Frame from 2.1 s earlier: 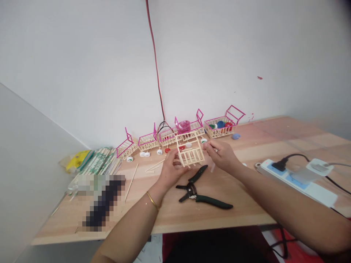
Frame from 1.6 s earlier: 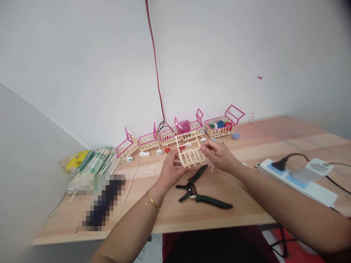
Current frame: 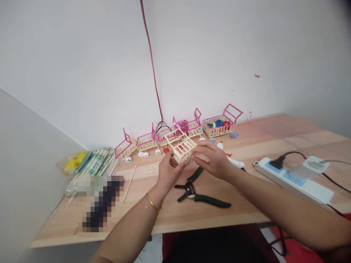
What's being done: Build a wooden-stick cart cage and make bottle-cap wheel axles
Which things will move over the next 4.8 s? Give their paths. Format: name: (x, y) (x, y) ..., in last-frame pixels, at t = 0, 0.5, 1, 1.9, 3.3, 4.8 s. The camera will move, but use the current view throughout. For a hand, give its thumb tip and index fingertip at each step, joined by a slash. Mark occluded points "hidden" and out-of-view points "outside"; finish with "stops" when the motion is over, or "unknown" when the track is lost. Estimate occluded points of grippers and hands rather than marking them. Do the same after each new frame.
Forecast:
left hand: (188, 162)/(180, 153) (187, 164)/(179, 153) (184, 160)/(176, 149) (182, 161)/(176, 146) (189, 167)/(179, 146) (177, 156)/(177, 149)
right hand: (195, 158)/(191, 152) (196, 157)/(194, 158) (206, 143)/(207, 146) (201, 147)/(202, 145) (194, 157)/(196, 154) (196, 155)/(194, 147)

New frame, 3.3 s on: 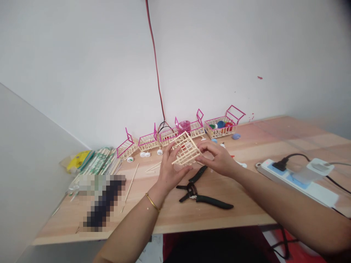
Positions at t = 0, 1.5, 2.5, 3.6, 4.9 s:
left hand: (191, 167)/(182, 147) (179, 156)/(179, 149) (181, 158)/(177, 145) (185, 161)/(179, 148) (183, 159)/(180, 149)

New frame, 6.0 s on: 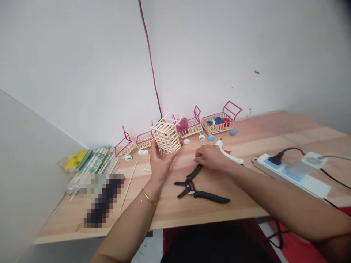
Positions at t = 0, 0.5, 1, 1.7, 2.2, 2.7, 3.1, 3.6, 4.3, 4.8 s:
unpainted wooden-stick cart cage: (167, 135) (178, 143) (182, 147) stops
short wooden stick offcuts: (148, 167) (148, 167) (148, 167) (148, 167) (148, 167) (148, 167) hidden hidden (142, 169) (138, 164)
left hand: (177, 153)/(158, 137) (178, 156)/(164, 137) (176, 159)/(171, 140) (180, 159)/(176, 143) (187, 163)/(190, 160) (169, 153)/(169, 163) (156, 155)/(154, 159) (166, 155)/(168, 155) (145, 160)/(145, 159) (143, 170)/(143, 173)
right hand: (196, 158)/(197, 158) (199, 157)/(197, 158) (199, 159)/(199, 160) (195, 162)/(195, 164) (190, 159)/(192, 160) (191, 159)/(192, 160) (192, 162)/(192, 164) (191, 164)/(193, 167) (191, 164)/(193, 166) (192, 161)/(194, 163)

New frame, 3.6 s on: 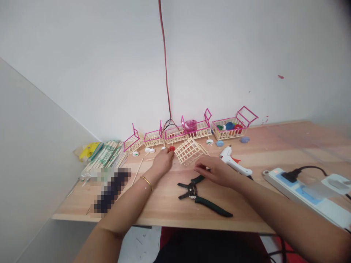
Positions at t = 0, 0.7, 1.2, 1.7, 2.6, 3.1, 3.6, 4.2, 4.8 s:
short wooden stick offcuts: hidden (148, 166) (144, 162) (140, 167) stops
left hand: (172, 155)/(174, 155) (151, 158)/(151, 156) (148, 167)/(148, 170) (167, 159)/(163, 166) (178, 164)/(177, 169) (179, 161)/(180, 161) (178, 162)/(178, 159) (171, 155)/(170, 163) (118, 149)/(118, 154)
right hand: (196, 169)/(198, 172) (197, 168)/(198, 171) (198, 165)/(200, 168) (202, 156)/(215, 163) (214, 143)/(221, 152) (202, 155)/(202, 152) (202, 155)/(202, 151) (209, 147)/(208, 144) (212, 147)/(212, 150)

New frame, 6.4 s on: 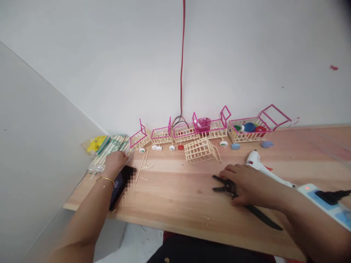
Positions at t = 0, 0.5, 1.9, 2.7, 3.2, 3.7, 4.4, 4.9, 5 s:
wooden chopstick: hidden (114, 153) (214, 168) (222, 159) (223, 163) (211, 168) (214, 162) (199, 157) (187, 161)
wooden chopstick: hidden (115, 153) (216, 169) (224, 161) (225, 165) (212, 169) (215, 164) (216, 172) (215, 175)
left hand: (126, 157)/(124, 159) (117, 143)/(118, 144) (206, 179)/(212, 179) (203, 177)/(205, 180) (201, 173)/(202, 177) (208, 183)/(214, 184) (202, 175)/(204, 176) (200, 172)/(198, 173) (197, 169)/(194, 170)
right hand: (235, 199)/(220, 179) (230, 193)/(219, 178) (214, 173)/(215, 175) (214, 167)/(214, 168) (210, 169)/(210, 171) (206, 176)/(209, 180) (217, 164)/(216, 165) (210, 164)/(211, 170) (208, 166)/(210, 172)

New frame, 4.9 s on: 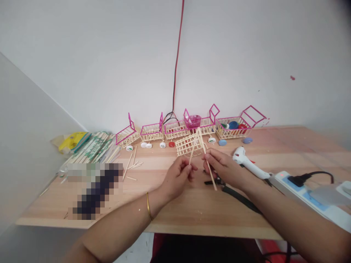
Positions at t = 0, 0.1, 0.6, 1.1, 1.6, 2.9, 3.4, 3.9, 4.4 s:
wooden chopstick: (192, 150) (180, 155) (178, 154) (180, 151) (183, 151) (177, 146) (173, 157) (171, 159) (184, 152)
wooden chopstick: (208, 164) (208, 167) (193, 176) (199, 160) (200, 159) (198, 156) (212, 171) (204, 162) (190, 156)
left hand: (194, 165)/(191, 167) (191, 162)/(187, 164) (188, 157)/(185, 168) (190, 159)/(188, 169) (191, 160)/(190, 170) (187, 163)/(192, 157) (190, 167)/(196, 166) (187, 166)/(193, 164) (185, 161)/(186, 163)
right hand: (203, 156)/(204, 163) (201, 158)/(203, 165) (191, 177)/(191, 171) (197, 159)/(199, 155) (196, 157)/(198, 154) (197, 163)/(197, 163) (199, 170)/(197, 170) (199, 168)/(194, 165) (221, 147)/(220, 140)

